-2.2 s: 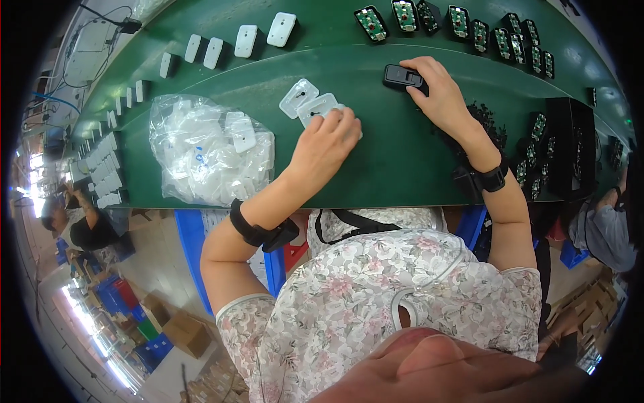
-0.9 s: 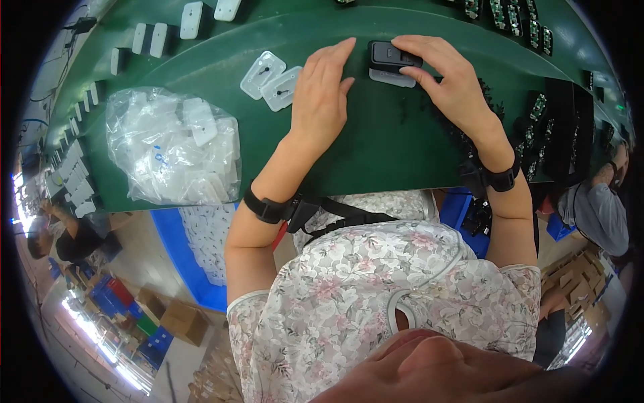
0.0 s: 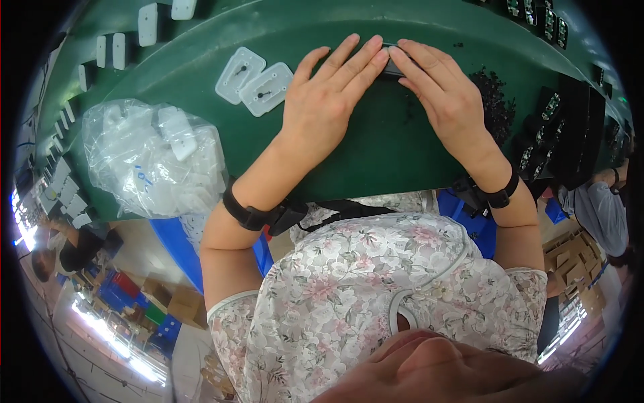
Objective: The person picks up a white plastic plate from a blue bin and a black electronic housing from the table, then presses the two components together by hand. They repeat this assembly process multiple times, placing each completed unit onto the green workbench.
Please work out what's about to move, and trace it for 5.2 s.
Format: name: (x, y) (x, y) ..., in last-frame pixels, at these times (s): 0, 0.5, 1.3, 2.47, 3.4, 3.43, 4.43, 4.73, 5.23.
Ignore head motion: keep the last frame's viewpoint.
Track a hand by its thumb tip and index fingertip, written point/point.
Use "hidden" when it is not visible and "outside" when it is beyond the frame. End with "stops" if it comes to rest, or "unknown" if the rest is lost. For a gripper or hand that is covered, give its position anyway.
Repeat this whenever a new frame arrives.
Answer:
black electronic housing: (392, 60) (399, 39) outside (168, 5) stops
white plastic plate: (391, 53) (393, 47) outside outside stops
white plastic plate: (240, 75) (240, 75) (240, 75) (240, 75) (240, 75) (240, 75) (240, 75) (240, 75) (254, 52)
black electronic housing: outside outside outside (299, 6) (383, 77) (391, 62) (419, 8) (441, 11) (448, 12)
black electronic housing: outside outside outside outside outside outside outside (513, 3) hidden
black electronic housing: (531, 3) (531, 3) (531, 3) (531, 3) (531, 3) (531, 3) (531, 3) (539, 15) hidden
left hand: (347, 80)/(384, 53) (369, 46)/(376, 16) outside (295, 20)/outside (278, 74)/(278, 41) (254, 66)/(251, 40) outside outside (269, 38)/(265, 9)
right hand: (410, 79)/(397, 50) (402, 31)/(388, 8) outside outside/(322, 7) (397, 66)/(380, 48) (396, 61)/(384, 36) (418, 17)/outside (436, 20)/(442, 5) (448, 19)/(452, 5)

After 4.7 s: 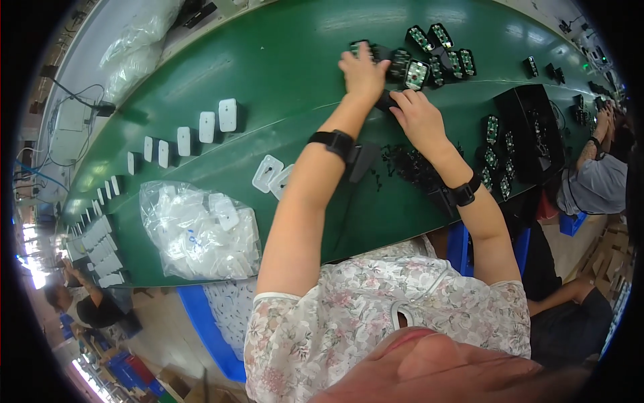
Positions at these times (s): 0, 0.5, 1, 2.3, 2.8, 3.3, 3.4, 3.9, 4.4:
white plastic plate: (268, 173) (276, 158) (283, 145) hidden hidden (316, 124) (316, 123) (282, 93) (261, 90)
black electronic housing: (388, 102) (395, 99) (335, 129) (330, 128) (332, 128) (318, 116) (315, 115) (290, 104) (268, 95)
black electronic housing: (362, 51) (392, 54) stops
left hand: (389, 64)/(361, 40) (285, 146)/(280, 126) (277, 156)/(275, 133) (312, 150)/(324, 121) (311, 144)/(318, 118) (310, 121)/(306, 114) (308, 123)/(304, 114) (273, 96)/(272, 97) (267, 110)/(248, 104)
right hand: (393, 108)/(393, 94) (401, 103)/(401, 91) (346, 131)/(340, 117) (337, 132)/(333, 117) (338, 126)/(327, 112) (321, 120)/(314, 108) (320, 119)/(315, 107) (336, 111)/(332, 92) (374, 115)/(372, 106)

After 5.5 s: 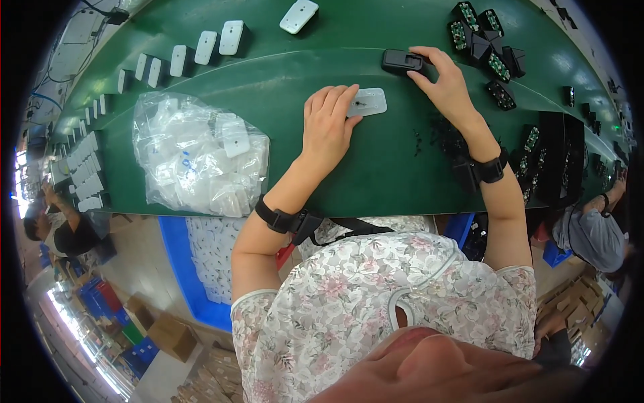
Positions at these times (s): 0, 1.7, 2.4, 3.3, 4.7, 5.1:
white plastic plate: (365, 102) (364, 102) (370, 75) (376, 42) (314, 14) (314, 14)
black electronic housing: (402, 62) (383, 100) (380, 104) (373, 50) hidden hidden
left hand: (355, 116)/(355, 86) (346, 106)/(363, 82) (350, 119)/(375, 97) (356, 43)/(353, 45) (231, 194)/(231, 204) (236, 184)/(227, 198)
right hand: (413, 73)/(414, 49) (393, 111)/(389, 86) (390, 118)/(383, 93) (417, 66)/(415, 48) (385, 116)/(385, 111) (377, 113)/(377, 108)

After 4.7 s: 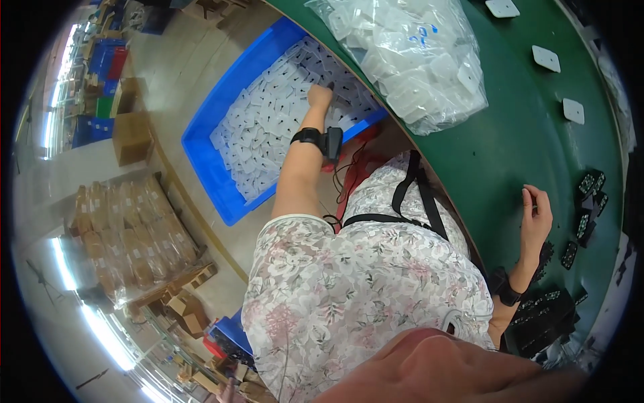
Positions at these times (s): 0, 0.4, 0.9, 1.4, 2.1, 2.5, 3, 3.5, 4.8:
white plastic plate: hidden hidden hidden hidden (493, 148) (519, 155) (519, 155) (519, 155) (545, 176)
white plastic plate: hidden hidden hidden hidden (499, 137) (521, 127) (519, 119) stops
white plastic plate: hidden hidden hidden hidden (512, 122) (514, 108) (507, 91) stops
black electronic housing: (595, 203) (595, 203) (595, 203) (595, 203) (595, 203) (579, 178) (576, 191) (565, 197) (581, 192)
left hand: (335, 82)/(322, 89) (350, 82)/(327, 81) (360, 83)/(341, 80) (327, 84)/(322, 86) (496, 120)/(491, 102) (515, 106)/(504, 91) (497, 81)/(500, 66) (502, 170)/(515, 159) (529, 172)/(549, 175)
right hand: (528, 190)/(528, 187) (528, 183)/(529, 180) (526, 185)/(526, 182) (528, 191)/(528, 189) (559, 198)/(559, 195) (576, 164)/(584, 173) (560, 190)/(575, 178) (552, 197)/(564, 194) (568, 198)/(582, 190)

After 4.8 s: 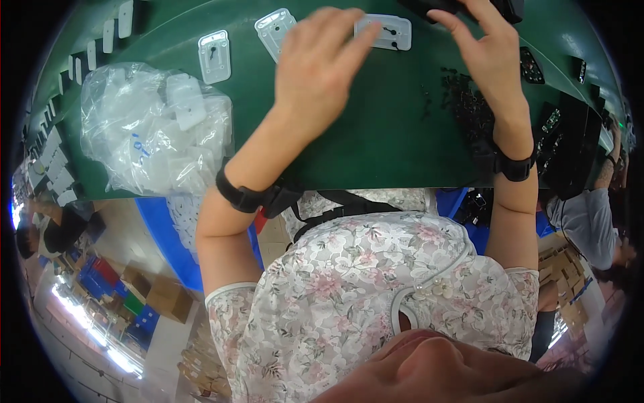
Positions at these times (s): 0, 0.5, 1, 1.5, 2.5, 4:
white plastic plate: (384, 32) (379, 32) (405, 75) (387, 36) (388, 26) (376, 9)
black electronic housing: (431, 6) (425, 15) (430, 20) (443, 22) (427, 5) outside
left hand: (358, 58)/(385, 26) (377, 98)/(402, 66) (380, 101)/(410, 73) (372, 49)/(394, 20) (373, 22)/outside (354, 10)/outside
right hand: (442, 19)/outside (440, 31)/outside (442, 39)/(449, 7) (453, 41)/(464, 10) (446, 30)/(458, 1) (390, 14)/outside

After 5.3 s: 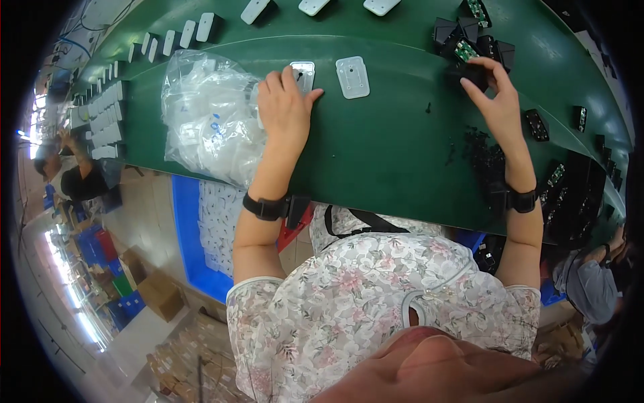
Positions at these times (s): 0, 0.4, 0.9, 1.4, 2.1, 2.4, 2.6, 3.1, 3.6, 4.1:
white plastic plate: (301, 78) (307, 75) (312, 73) (328, 55) hidden hidden hidden hidden (395, 27) (402, 19)
black electronic housing: (471, 77) (464, 84) (430, 61) (413, 44) (335, 51) (335, 53) (337, 53) (316, 46) (414, 38) (420, 28)
left hand: (314, 87)/(288, 64) (291, 80)/(324, 58) (305, 76)/(295, 53) (313, 68)/(310, 38) (298, 79)/(319, 47) (310, 77)/(322, 45) (309, 82)/(326, 43) (304, 58)/(295, 38) (399, 24)/(401, 30) (409, 19)/(402, 24)
right hand: (465, 80)/(471, 61) (468, 93)/(476, 73) (434, 72)/(440, 48) (419, 56)/(423, 30) (344, 57)/(333, 37) (347, 58)/(335, 36) (348, 58)/(336, 36) (394, 32)/(396, 13) (472, 37)/(481, 29) (479, 40)/(492, 28)

